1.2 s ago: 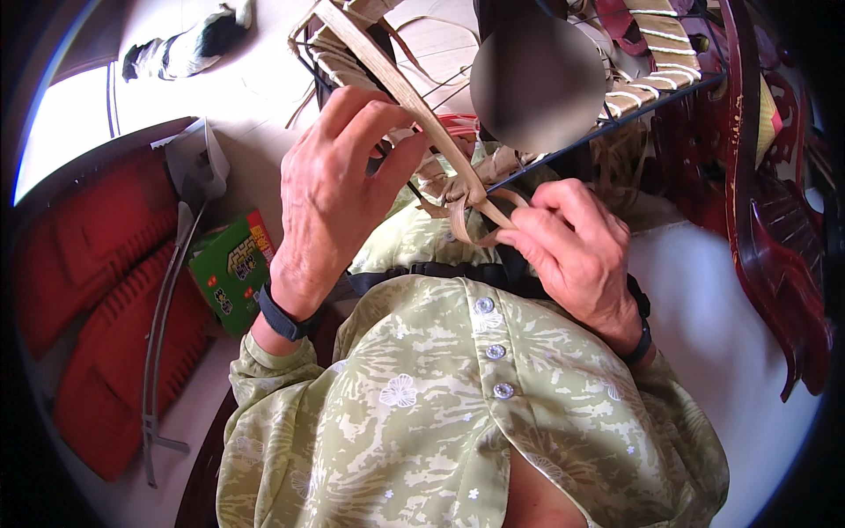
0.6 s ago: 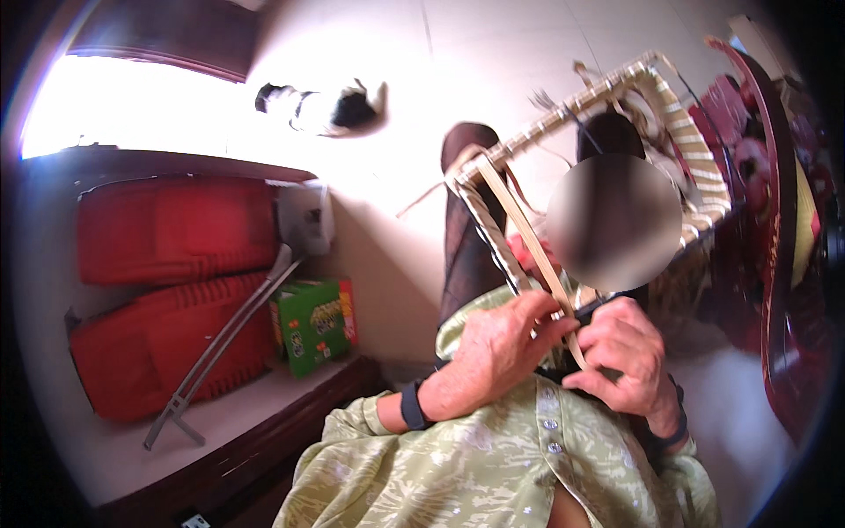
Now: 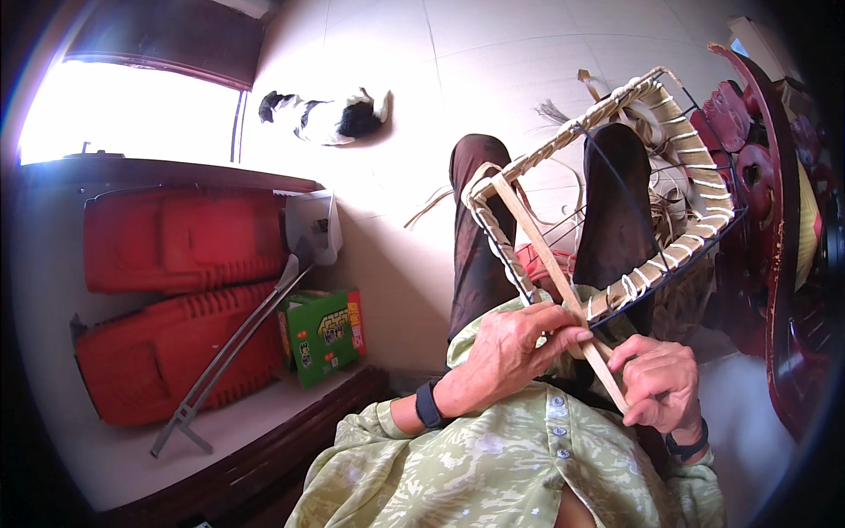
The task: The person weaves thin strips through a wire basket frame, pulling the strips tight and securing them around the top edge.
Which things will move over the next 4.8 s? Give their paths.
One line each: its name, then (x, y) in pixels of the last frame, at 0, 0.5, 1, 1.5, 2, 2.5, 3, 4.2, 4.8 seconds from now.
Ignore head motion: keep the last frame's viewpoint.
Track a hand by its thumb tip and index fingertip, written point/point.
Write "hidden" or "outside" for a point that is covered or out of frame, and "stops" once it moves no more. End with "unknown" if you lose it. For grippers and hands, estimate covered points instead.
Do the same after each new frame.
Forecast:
wire basket frame with woven rim: (601, 195) (602, 198) (597, 195) (599, 196) (604, 207) (608, 221) (600, 223) stops
right hand: (614, 430)/(633, 407) (610, 355)/(602, 341) (671, 340)/(675, 361) (592, 347)/(592, 333) (636, 321)/(639, 332) (673, 311)/(676, 296) (610, 317)/(614, 304) (744, 322)/(743, 323) (631, 332)/(637, 331)

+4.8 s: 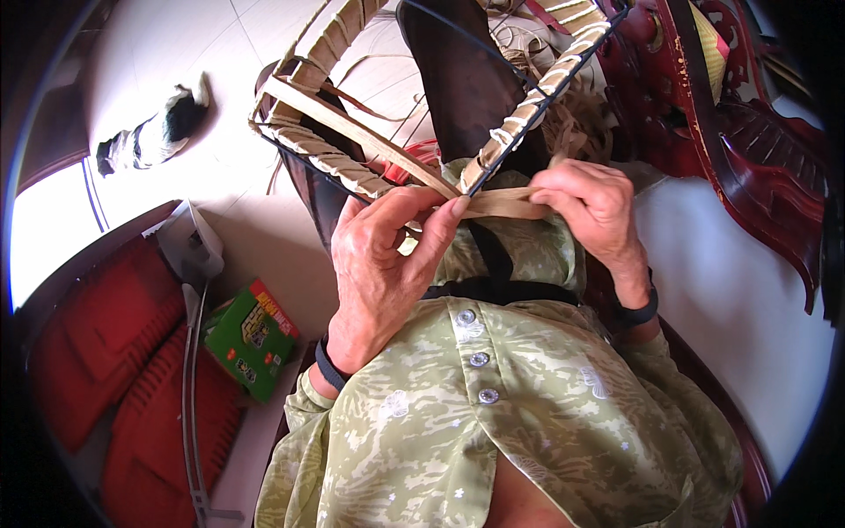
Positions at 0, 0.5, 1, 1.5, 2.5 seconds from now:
flat tan weaving strip: (482, 205) (461, 213) (458, 212) (460, 220) (461, 222)
left hand: (459, 209)/(444, 208) (446, 211)/(442, 205) (441, 217)/(443, 200) (441, 217)/(443, 201) (443, 224)/(438, 206)
right hand: (533, 189)/(540, 186) (475, 219)/(467, 197) (471, 215)/(454, 208) (493, 234)/(453, 225) (489, 231)/(484, 253)

